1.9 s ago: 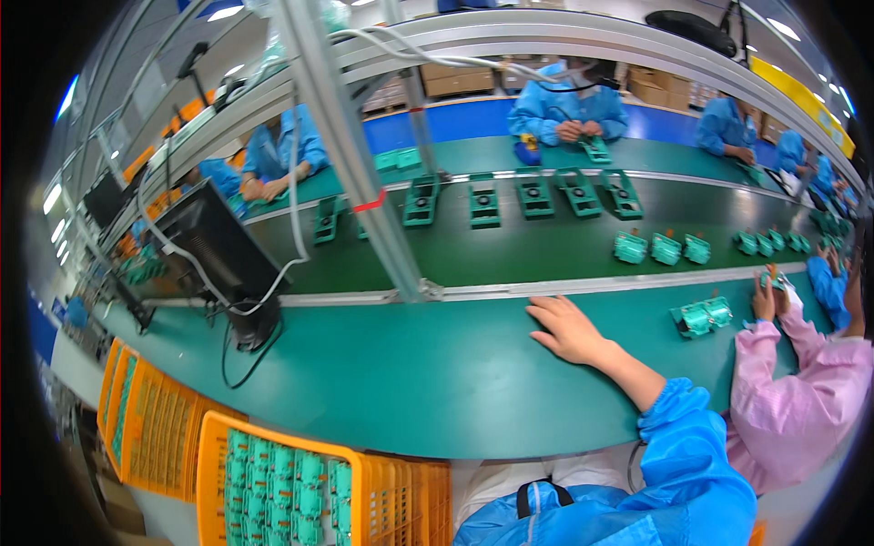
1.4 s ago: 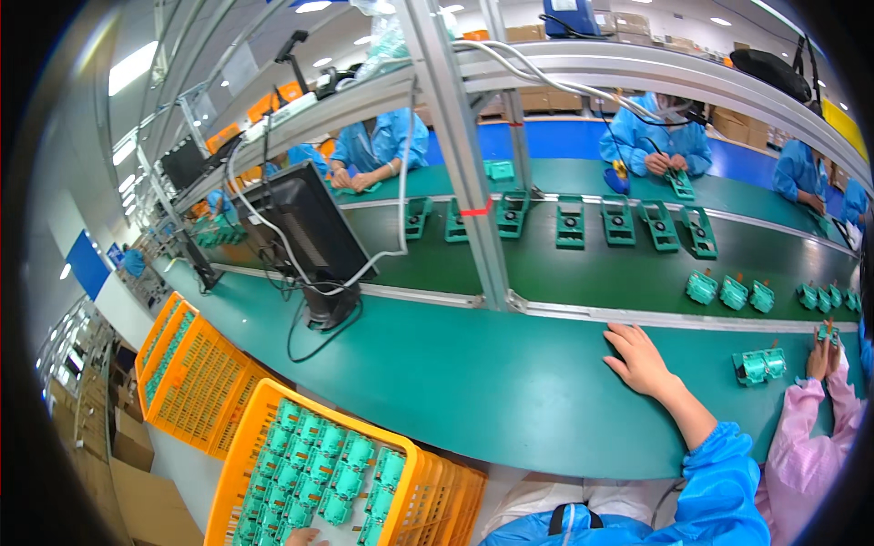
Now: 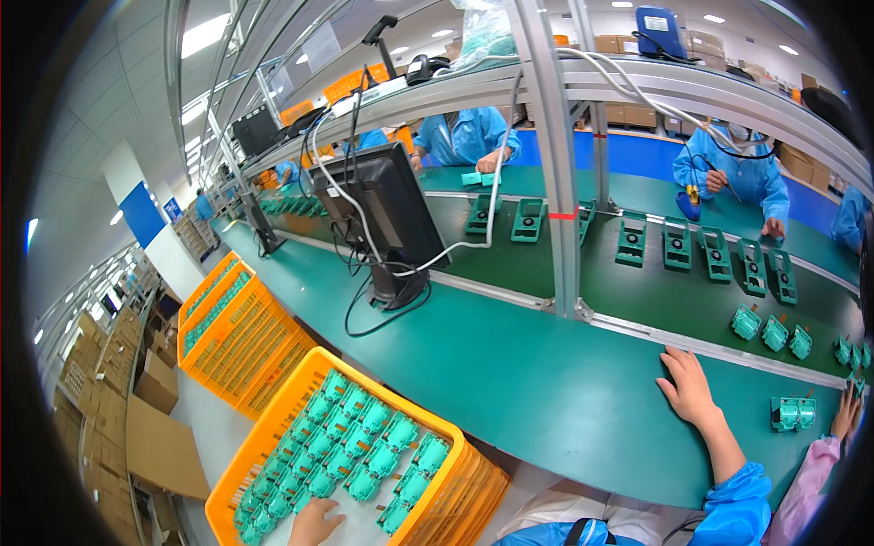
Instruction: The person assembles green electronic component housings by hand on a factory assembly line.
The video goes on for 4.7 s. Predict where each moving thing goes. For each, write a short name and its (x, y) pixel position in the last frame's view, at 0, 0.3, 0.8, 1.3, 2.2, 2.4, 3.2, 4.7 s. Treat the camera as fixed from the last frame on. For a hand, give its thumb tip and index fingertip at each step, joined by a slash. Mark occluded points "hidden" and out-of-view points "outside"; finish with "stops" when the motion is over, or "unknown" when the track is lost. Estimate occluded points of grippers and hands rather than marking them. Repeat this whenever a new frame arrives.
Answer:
left hand: (345, 520)/(335, 508) (344, 521)/(335, 508) (343, 520)/(334, 508) (342, 520)/(334, 507) (341, 520)/(332, 507) (342, 522)/(333, 509) (330, 511)/(323, 499) (334, 513)/(328, 500)

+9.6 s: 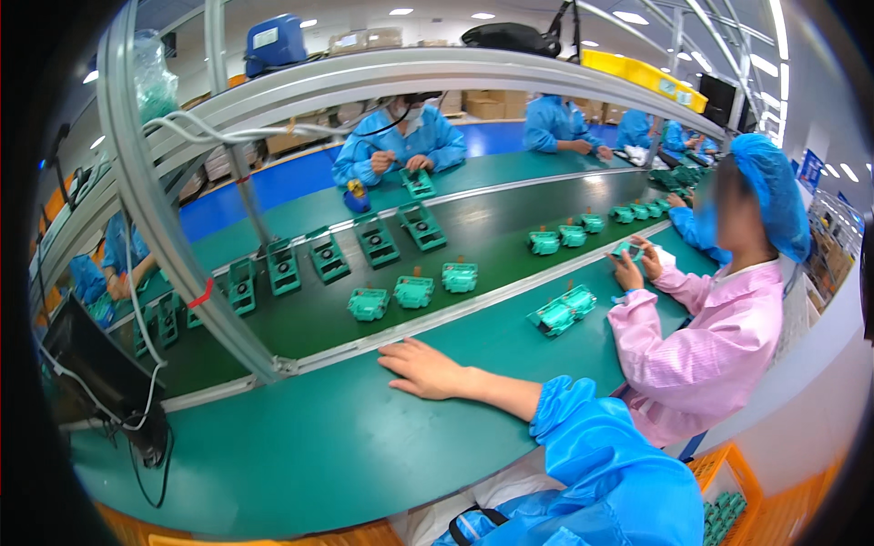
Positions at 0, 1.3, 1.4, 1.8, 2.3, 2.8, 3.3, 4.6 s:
green plastic housing: (367, 304) (367, 304) (367, 304) (368, 296) (364, 291) (359, 297) hidden (387, 372)
green plastic housing: (414, 291) (414, 291) (414, 291) (406, 289) (399, 289) (392, 295) (383, 301) (430, 369)
green plastic housing: (459, 277) (446, 283) (446, 283) (445, 284) (442, 283) (438, 288) (434, 292) (472, 349)
right hand: (395, 386)/(383, 358) (437, 305)/(443, 264) (437, 308)/(443, 263) (439, 315)/(442, 270) (437, 313)/(439, 278) (440, 317)/(441, 285) (432, 321)/(439, 285) (486, 370)/(474, 329)

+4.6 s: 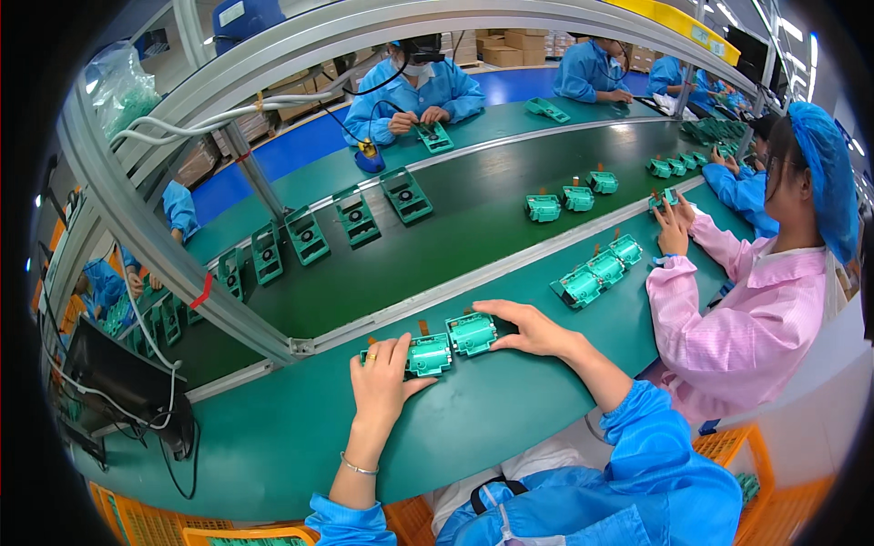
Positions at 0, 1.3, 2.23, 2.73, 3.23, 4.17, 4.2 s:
green plastic housing: (381, 359) (367, 359) (316, 384) (325, 381) stops
green plastic housing: (427, 355) (420, 352) (376, 359) (375, 360) (378, 356) (351, 356) (348, 356)
green plastic housing: (471, 333) (464, 336) (409, 356) (422, 347) (426, 340) (414, 338) (413, 338)
green plastic housing: (579, 285) (506, 321) (462, 342) stops
green plastic housing: (605, 268) (541, 299) (501, 320) stops
green plastic housing: (625, 251) (565, 276) (540, 285) (543, 281) (548, 278) (541, 282) (541, 282)
left hand: (428, 382)/(406, 338) (418, 379)/(392, 336) (400, 377)/(353, 330) (456, 372)/(414, 325) (457, 368)/(417, 326) (445, 360)/(392, 321) (447, 363)/(391, 322)
right hand: (493, 352)/(477, 305) (564, 263)/(577, 260) (553, 266)/(548, 264) (561, 259)/(552, 257) (563, 256)/(556, 255) (561, 260)/(555, 263) (560, 259)/(555, 262)

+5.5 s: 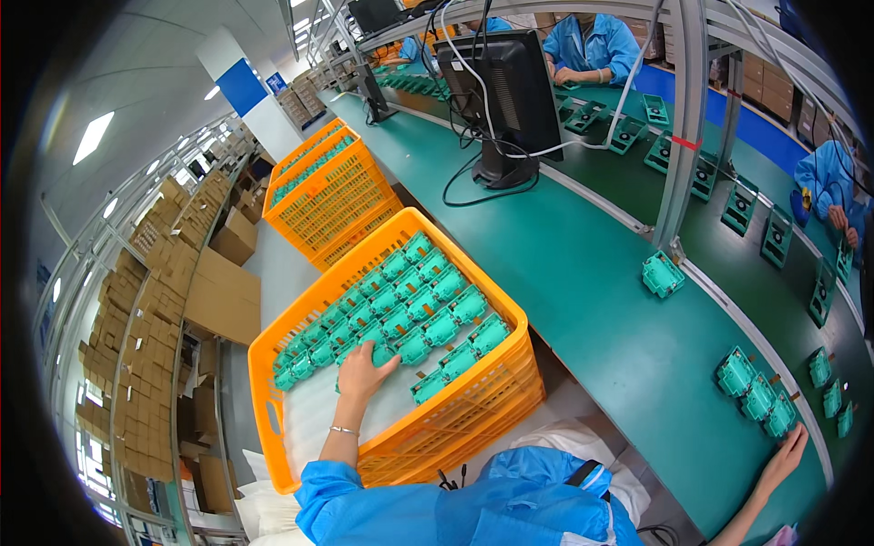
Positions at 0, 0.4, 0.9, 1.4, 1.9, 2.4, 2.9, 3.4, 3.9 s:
green plastic housing: (662, 274) (662, 274) (662, 274) (662, 274) (662, 274) (662, 274) (662, 274) (695, 332) (711, 336)
left hand: (395, 360)/(369, 345) (395, 361)/(371, 341) (365, 393)/(336, 351) (363, 404)/(343, 371) (367, 404)/(343, 369) (397, 334)/(389, 320) (662, 313)/(686, 272) (686, 355)/(711, 304) (704, 388)/(745, 345)
right hand: (798, 430)/(798, 424) (798, 432)/(797, 427) (798, 434)/(796, 429) (799, 435)/(798, 430) (797, 437)/(795, 432) (789, 432)/(790, 428) (779, 425)/(788, 420) (770, 426)/(787, 412) (763, 431)/(783, 413)

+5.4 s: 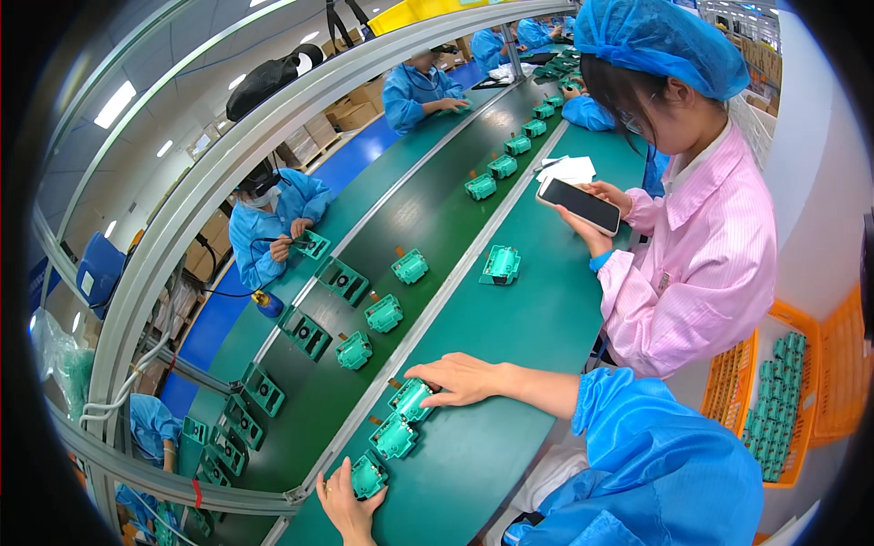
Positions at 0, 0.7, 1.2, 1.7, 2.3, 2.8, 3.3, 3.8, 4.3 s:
green plastic housing: (366, 475) (366, 475) (366, 471) (383, 521) hidden outside outside outside outside
green plastic housing: (412, 400) (415, 398) (418, 393) (433, 377) (443, 352) (441, 347) stops
left hand: (383, 492)/(345, 464) (383, 489)/(341, 461) (384, 485)/(340, 460) (404, 527)/(338, 523) unknown
right hand: (424, 406)/(408, 377) (427, 402)/(411, 373) (430, 393)/(416, 367) (450, 368)/(430, 349) (455, 337)/(436, 324) (451, 327)/(437, 314) stops

